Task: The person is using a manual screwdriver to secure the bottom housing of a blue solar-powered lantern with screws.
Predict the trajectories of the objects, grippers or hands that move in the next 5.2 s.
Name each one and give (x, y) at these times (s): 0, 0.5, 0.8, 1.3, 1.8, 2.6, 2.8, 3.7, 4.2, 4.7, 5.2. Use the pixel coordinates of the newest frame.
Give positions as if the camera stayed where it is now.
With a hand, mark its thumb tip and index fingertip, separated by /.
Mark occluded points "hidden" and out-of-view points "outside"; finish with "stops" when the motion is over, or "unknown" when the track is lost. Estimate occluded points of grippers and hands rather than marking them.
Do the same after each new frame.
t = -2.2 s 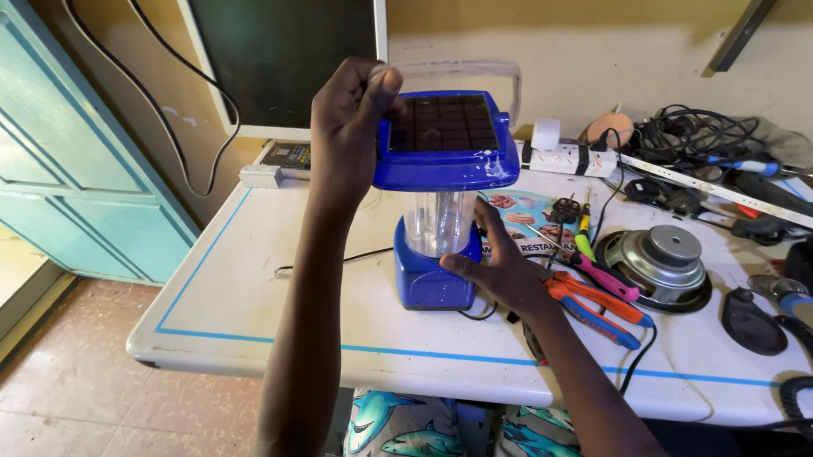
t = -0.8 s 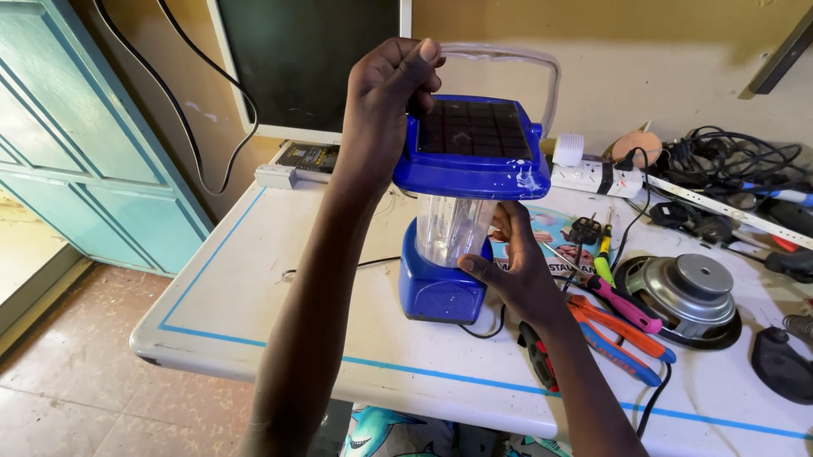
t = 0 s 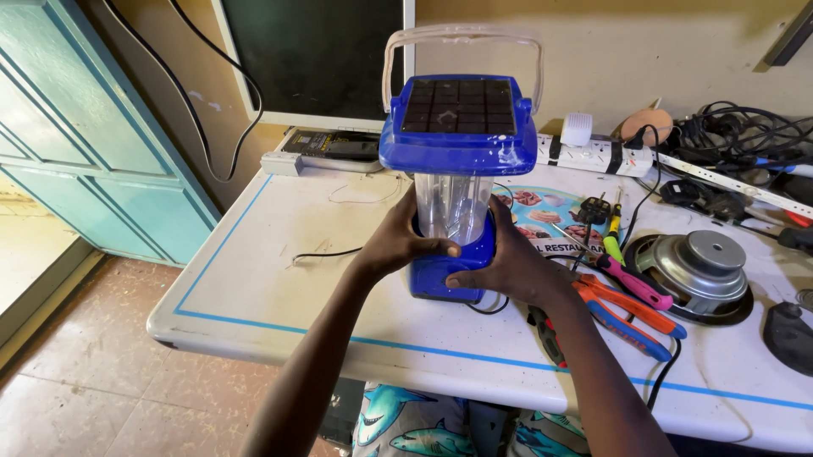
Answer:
blue solar lantern: (453, 201) (427, 187) (398, 175) (420, 192) (440, 205) stops
left hand: (461, 256)/(450, 185) (448, 237)/(427, 194) (423, 221)/(418, 180) (434, 243)/(427, 192) (441, 256)/(435, 188) (449, 259)/(449, 202) stops
right hand: (439, 289)/(481, 195) (449, 274)/(475, 187) (475, 266)/(473, 193) (444, 305)/(473, 204) (493, 206)/(467, 204) (466, 207)/(451, 223) (476, 194)/(454, 222) (475, 186)/(448, 210) (483, 199)/(474, 233) (479, 204)/(469, 233) (471, 206)/(457, 228)

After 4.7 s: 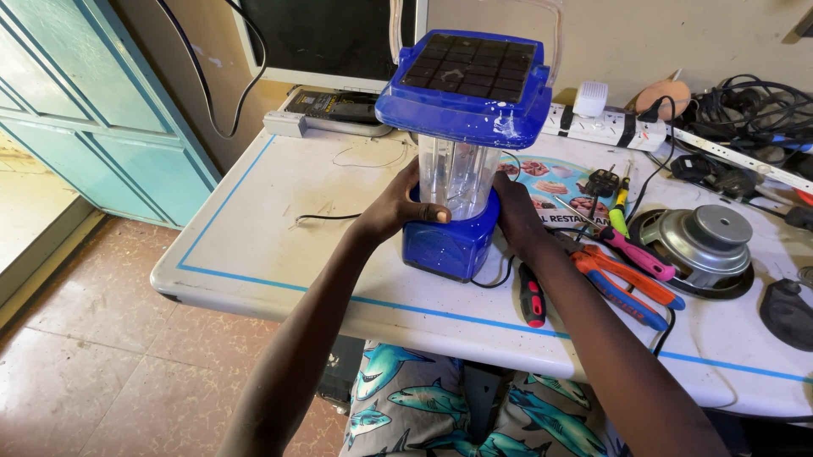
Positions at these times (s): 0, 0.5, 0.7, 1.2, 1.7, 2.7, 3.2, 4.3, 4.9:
blue solar lantern: (456, 170) (455, 172) (455, 171) (456, 173) (450, 173) (449, 174) (451, 174) (439, 171) (408, 128)
left hand: (457, 219)/(458, 161) (457, 221)/(458, 162) (458, 220)/(459, 162) (454, 221)/(457, 164) (451, 218)/(458, 167) (448, 222)/(460, 171) (446, 222)/(460, 171) (433, 241)/(399, 159) (432, 214)/(422, 167)
right hand: (488, 171)/(476, 201) (481, 173)/(465, 195) (482, 175)/(476, 205) (482, 162)/(459, 176) (479, 167)/(456, 175) (485, 172)/(473, 199) (483, 174)/(470, 201) (473, 180)/(469, 197) (487, 209)/(480, 144)

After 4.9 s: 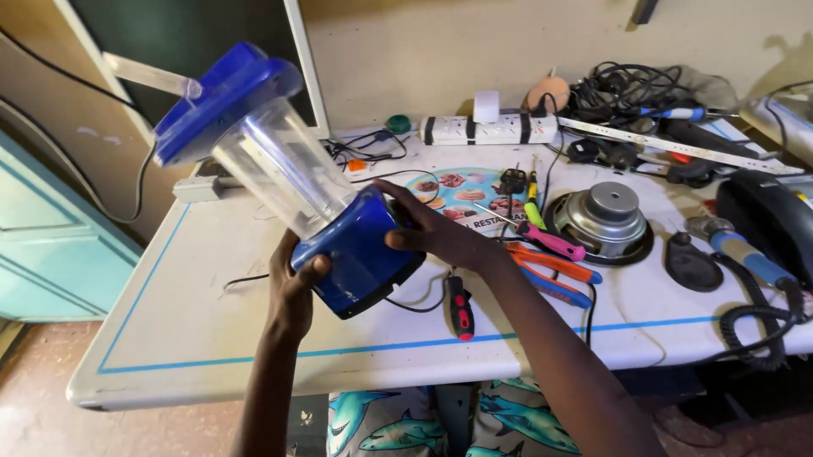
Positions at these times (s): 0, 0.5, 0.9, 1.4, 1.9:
blue solar lantern: (290, 182) (349, 205) (338, 205) (316, 225) (308, 239)
black and red screwdriver: (460, 307) (467, 295) (473, 285) (481, 272) (492, 248)
left hand: (334, 259)/(323, 212) (329, 279)/(354, 220) (371, 209)/(329, 166) (345, 245)/(314, 194) (334, 266)/(324, 232)
right hand: (380, 245)/(369, 180) (380, 328)/(407, 222) (341, 325)/(395, 226) (478, 286)/(483, 262) (497, 257)/(496, 235)

